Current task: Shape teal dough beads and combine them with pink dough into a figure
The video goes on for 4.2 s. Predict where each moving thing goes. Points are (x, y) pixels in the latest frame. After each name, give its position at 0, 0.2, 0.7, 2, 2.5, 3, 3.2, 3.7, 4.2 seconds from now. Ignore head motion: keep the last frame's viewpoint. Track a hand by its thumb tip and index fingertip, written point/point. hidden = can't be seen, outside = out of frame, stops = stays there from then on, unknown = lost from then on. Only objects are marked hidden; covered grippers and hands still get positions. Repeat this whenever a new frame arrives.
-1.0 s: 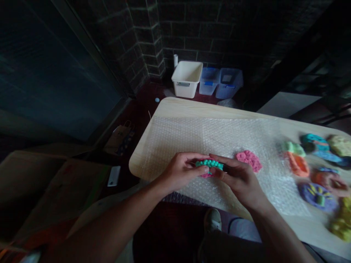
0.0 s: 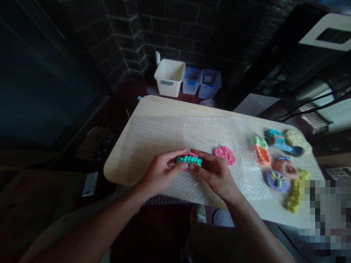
left hand: (189, 164)/(191, 151) (191, 166)/(192, 156) (191, 165)/(192, 155) (193, 166)/(191, 157) (194, 165)/(194, 157) (194, 165)/(193, 156) (194, 165)/(194, 157) (192, 164)/(192, 153) (195, 165)/(193, 154)

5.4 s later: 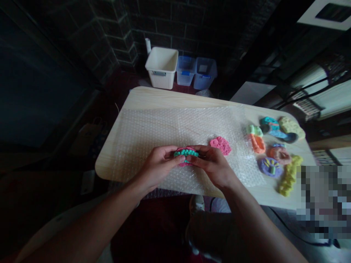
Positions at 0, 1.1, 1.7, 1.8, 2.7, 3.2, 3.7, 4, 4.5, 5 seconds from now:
right hand: (186, 158)/(185, 151) (186, 158)/(184, 152) (185, 158)/(183, 151) (185, 159)/(183, 151) (187, 161)/(186, 151) (193, 159)/(186, 150) (193, 156)/(187, 147) (192, 155)/(187, 146) (194, 154)/(190, 144) (188, 160)/(189, 150)

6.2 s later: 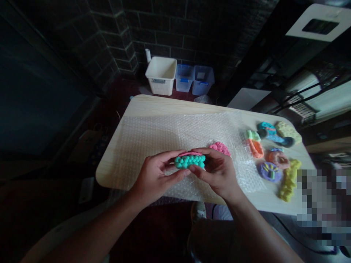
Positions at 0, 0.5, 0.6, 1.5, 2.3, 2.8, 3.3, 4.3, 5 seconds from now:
left hand: (189, 173)/(188, 153) (187, 166)/(185, 154) (187, 166)/(184, 154) (189, 167)/(186, 155) (189, 169)/(187, 154) (186, 169)/(187, 153) (187, 168)/(187, 154) (188, 165)/(188, 152) (189, 163)/(188, 151)
right hand: (189, 170)/(193, 154) (191, 169)/(190, 150) (191, 168)/(190, 150) (187, 168)/(187, 151) (190, 169)/(188, 153) (190, 169)/(187, 154) (190, 169)/(187, 155) (189, 166)/(186, 153) (188, 165)/(186, 151)

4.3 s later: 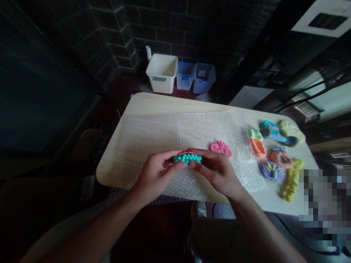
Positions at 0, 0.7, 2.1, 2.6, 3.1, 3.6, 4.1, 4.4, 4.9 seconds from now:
teal dough beads on a pink dough base: (188, 159) (187, 157) (189, 155) (189, 155) (188, 155) (188, 155) (189, 157) (181, 157) (170, 153)
left hand: (189, 164)/(189, 151) (190, 163)/(189, 150) (191, 160)/(188, 150) (190, 159)/(187, 149) (190, 160)/(188, 150) (190, 159)/(187, 147) (191, 161)/(190, 152) (179, 152)/(180, 150) (170, 150)/(172, 147)
right hand: (190, 165)/(187, 152) (189, 164)/(187, 150) (191, 163)/(189, 149) (192, 164)/(190, 149) (190, 163)/(188, 149) (190, 162)/(190, 149) (191, 164)/(189, 151) (216, 148)/(214, 138) (217, 153)/(226, 147)

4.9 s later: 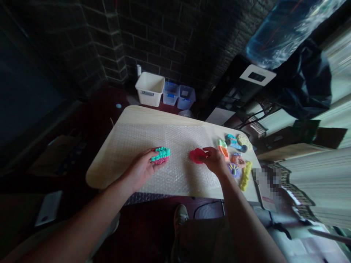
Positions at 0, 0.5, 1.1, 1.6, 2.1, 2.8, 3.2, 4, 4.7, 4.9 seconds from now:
teal dough beads on a pink dough base: (160, 155) (161, 154) (160, 150) (162, 149) (165, 151) (163, 152) (164, 149) (169, 158) (162, 157) (163, 156)
flat pink dough piece: (198, 156) (195, 148) (178, 151) (175, 156) (170, 161) (167, 163) (171, 153) (174, 167) (170, 164) (171, 163)
left hand: (160, 153)/(162, 150) (158, 151)/(160, 148) (161, 154)/(164, 146) (161, 157)/(164, 142) (173, 167)/(168, 144) (161, 165)/(163, 141) (164, 168)/(158, 141) (165, 169)/(168, 155) (159, 152)/(162, 153) (161, 153)/(165, 153)
right hand: (196, 156)/(202, 152) (195, 150)/(195, 146) (179, 153)/(180, 151) (178, 161)/(181, 159) (173, 167)/(176, 162) (176, 163)/(177, 164) (162, 173)/(170, 152) (169, 176)/(172, 161) (168, 171)/(170, 163) (171, 169)/(170, 164)

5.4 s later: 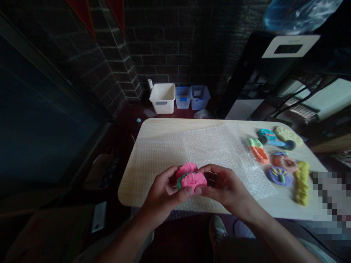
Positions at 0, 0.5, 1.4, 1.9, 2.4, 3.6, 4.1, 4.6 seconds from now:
teal dough beads on a pink dough base: (186, 174) (188, 176) (190, 178) (190, 176) (191, 173) (192, 167) (190, 169) (186, 168)
flat pink dough piece: (194, 181) (193, 182) (195, 183) (193, 180) (194, 180) (193, 174) (193, 174) (187, 169)
left hand: (195, 185)/(194, 171) (195, 188)/(195, 175) (198, 190)/(198, 175) (197, 186)/(196, 170) (192, 186)/(192, 167) (196, 178)/(193, 166) (194, 176)/(193, 169) (190, 172)/(187, 161)
right hand: (195, 190)/(195, 179) (195, 193)/(190, 178) (194, 193)/(192, 179) (192, 191)/(191, 178) (197, 187)/(195, 161) (194, 185)/(190, 170) (194, 180)/(190, 169) (197, 179)/(201, 162)

